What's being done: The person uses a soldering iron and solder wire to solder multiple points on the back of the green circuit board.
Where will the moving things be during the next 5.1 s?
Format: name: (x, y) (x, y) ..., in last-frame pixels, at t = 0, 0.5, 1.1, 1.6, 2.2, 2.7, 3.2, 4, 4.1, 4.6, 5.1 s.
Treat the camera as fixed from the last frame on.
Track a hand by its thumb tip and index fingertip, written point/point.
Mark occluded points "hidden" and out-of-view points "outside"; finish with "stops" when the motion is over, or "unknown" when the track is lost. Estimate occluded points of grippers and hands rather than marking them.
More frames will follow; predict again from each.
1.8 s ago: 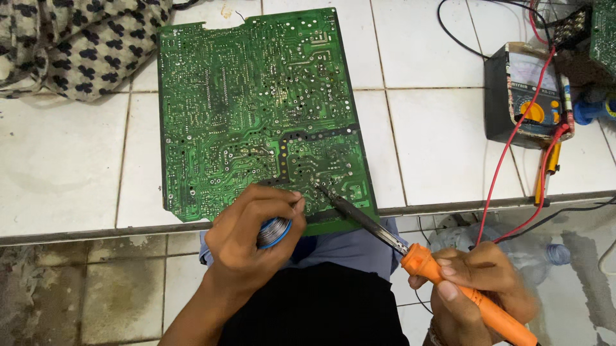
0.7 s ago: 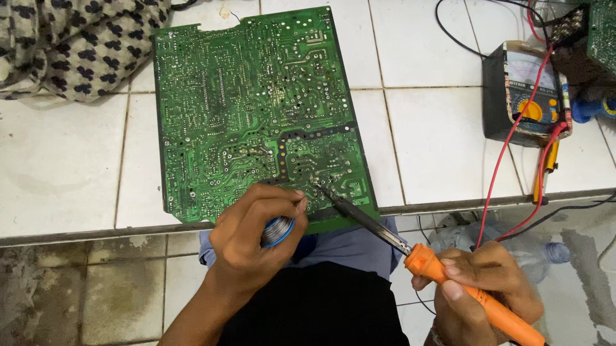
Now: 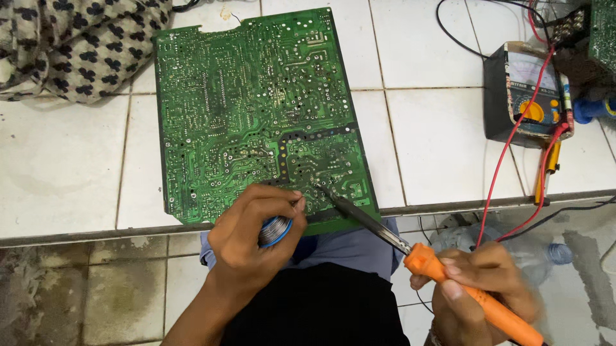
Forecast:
orange-handled soldering iron: (423, 260) (418, 262) (426, 262) (422, 259) (422, 261) (421, 259) (418, 262) (438, 261) (435, 262) (422, 261) (423, 250)
right hand: (448, 280)/(450, 279) (440, 284)/(445, 276) (454, 280)/(455, 279) (447, 277)/(451, 276) (447, 286)/(453, 283) (445, 285)/(454, 282) (437, 287)/(446, 281) (462, 281)/(466, 278) (459, 284)/(463, 280) (445, 279)/(449, 276) (453, 267)/(452, 261)

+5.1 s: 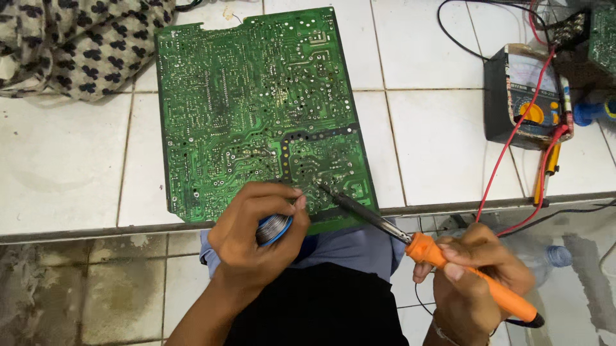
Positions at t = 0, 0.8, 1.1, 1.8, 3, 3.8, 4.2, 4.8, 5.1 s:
orange-handled soldering iron: (424, 249) (437, 253) (429, 253) stops
blue spool of solder wire: (273, 229) (280, 216) (282, 214) (296, 213) (301, 216) (302, 215) (304, 214) stops
left hand: (303, 196)/(290, 211) (307, 188)/(296, 198) (310, 190)/(300, 200) (317, 187)/(311, 199) (320, 188)/(314, 200) (319, 184)/(314, 196) stops
right hand: (453, 266)/(452, 260) (468, 273)/(465, 272) (457, 275)/(457, 270) (459, 273)/(458, 268) (457, 273)/(457, 271) (457, 273)/(457, 270) (456, 274)/(456, 267) stops

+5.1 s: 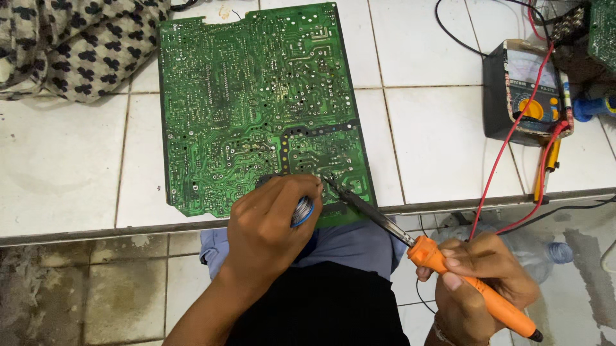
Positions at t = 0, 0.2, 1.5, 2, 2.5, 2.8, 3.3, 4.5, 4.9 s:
orange-handled soldering iron: (424, 252) (424, 252) (421, 235) (417, 211) (416, 211) (416, 212) (416, 222) (408, 235) (405, 243)
blue spool of solder wire: (302, 210) (302, 210) (301, 196) (299, 191) (302, 186) (305, 186) (298, 186) (290, 190) (290, 191)
large green circuit board: (263, 114) (263, 114) (260, 103) (259, 91) stops
left hand: (315, 186)/(313, 195) (315, 187)/(315, 196) (310, 178)/(312, 183) (315, 174)/(311, 175) (315, 169)/(313, 169) (319, 171)/(315, 167) (307, 173)/(309, 170) (305, 173)/(299, 177) (307, 172)/(299, 177)
right hand: (450, 273)/(453, 269) (448, 272)/(453, 268) (445, 249)/(447, 248) (432, 229)/(439, 222) (432, 227)/(438, 221) (429, 229)/(437, 223) (432, 236)/(438, 232) (427, 252)/(430, 251) (420, 257)/(417, 261)

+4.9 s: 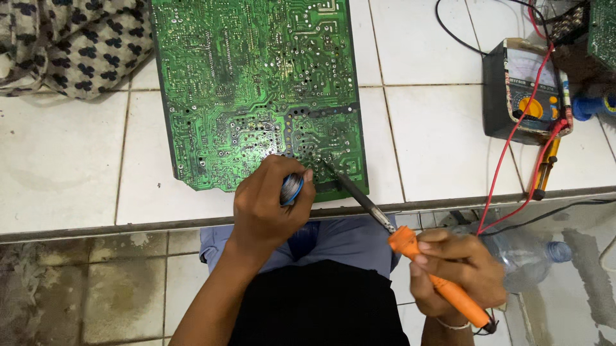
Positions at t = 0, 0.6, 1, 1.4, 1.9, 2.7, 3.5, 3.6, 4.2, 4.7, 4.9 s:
orange-handled soldering iron: (404, 241) (410, 234) (417, 222) (417, 230) (405, 236) (406, 221) stops
blue spool of solder wire: (291, 188) (293, 190) (293, 189) (293, 189) (293, 189) (298, 188) (301, 183) stops
left hand: (307, 170)/(299, 175) (308, 172)/(302, 176) (308, 171)/(302, 175) (309, 172)/(303, 177) (308, 171)/(302, 176) (307, 169)/(305, 171) (308, 165)/(307, 164) stops
right hand: (420, 255)/(416, 260) (425, 247)/(432, 250) (438, 240)/(440, 240) (438, 248)/(442, 246) (420, 253)/(423, 252) (424, 236)/(428, 233) (419, 234)/(425, 234) stops

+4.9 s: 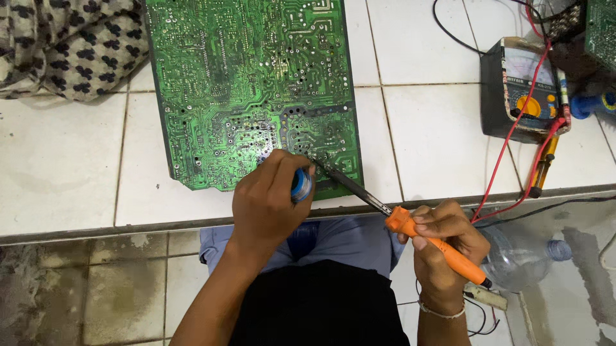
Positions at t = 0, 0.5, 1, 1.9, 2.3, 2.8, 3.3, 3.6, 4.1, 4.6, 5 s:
orange-handled soldering iron: (400, 221) (405, 222) (417, 212) (426, 217) (432, 223) (417, 219) (416, 217) (412, 219) (411, 226) (402, 230) (399, 231)
blue spool of solder wire: (301, 185) (281, 191) (304, 260) (280, 240) (277, 166) (291, 158) (288, 160) (290, 162) (294, 169) stops
left hand: (308, 166)/(305, 166) (312, 178)/(283, 172) (344, 252)/(333, 242) (317, 232)/(309, 233) (291, 157)/(287, 152) (306, 143)/(305, 146) (304, 148)/(304, 148) (307, 148)/(306, 150) (308, 156)/(307, 157) stops
right hand: (417, 234)/(423, 232) (423, 237)/(428, 238) (369, 282)/(387, 265) (421, 261)/(417, 253) (451, 242)/(451, 240) (433, 234)/(437, 232) (430, 232)/(435, 232) (425, 238)/(429, 236) (425, 245)/(428, 245) (413, 251)/(417, 248) (408, 255)/(414, 253)

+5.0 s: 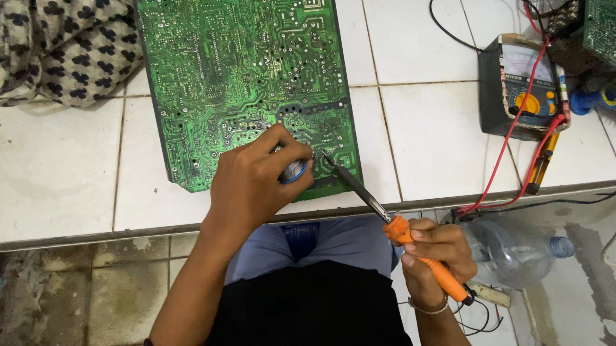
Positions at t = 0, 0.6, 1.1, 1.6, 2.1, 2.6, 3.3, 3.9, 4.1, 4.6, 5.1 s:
orange-handled soldering iron: (398, 230) (399, 229) (406, 225) (410, 220) (405, 226) (401, 228) (400, 230) (403, 229) (424, 218) (409, 219) (416, 213)
blue spool of solder wire: (294, 171) (295, 173) (296, 174) (295, 173) (298, 173) (303, 170) (303, 170) (290, 175) (301, 194) (333, 266) (311, 260)
left hand: (304, 158)/(306, 160) (307, 156)/(309, 159) (308, 159)/(309, 159) (307, 158)/(309, 161) (310, 157)/(310, 161) (314, 152)/(312, 158) (316, 152)/(314, 159) (306, 165)/(312, 149) (317, 188)/(314, 172) (358, 268)/(363, 254) (346, 250)/(323, 265)
right hand: (407, 253)/(413, 252) (407, 253)/(413, 252) (424, 250)/(423, 240) (430, 243)/(429, 232) (418, 249)/(421, 243) (412, 249)/(418, 245) (408, 251)/(416, 248) (415, 252)/(418, 249) (437, 259)/(421, 254) (368, 257)/(379, 253) (393, 253)/(393, 252)

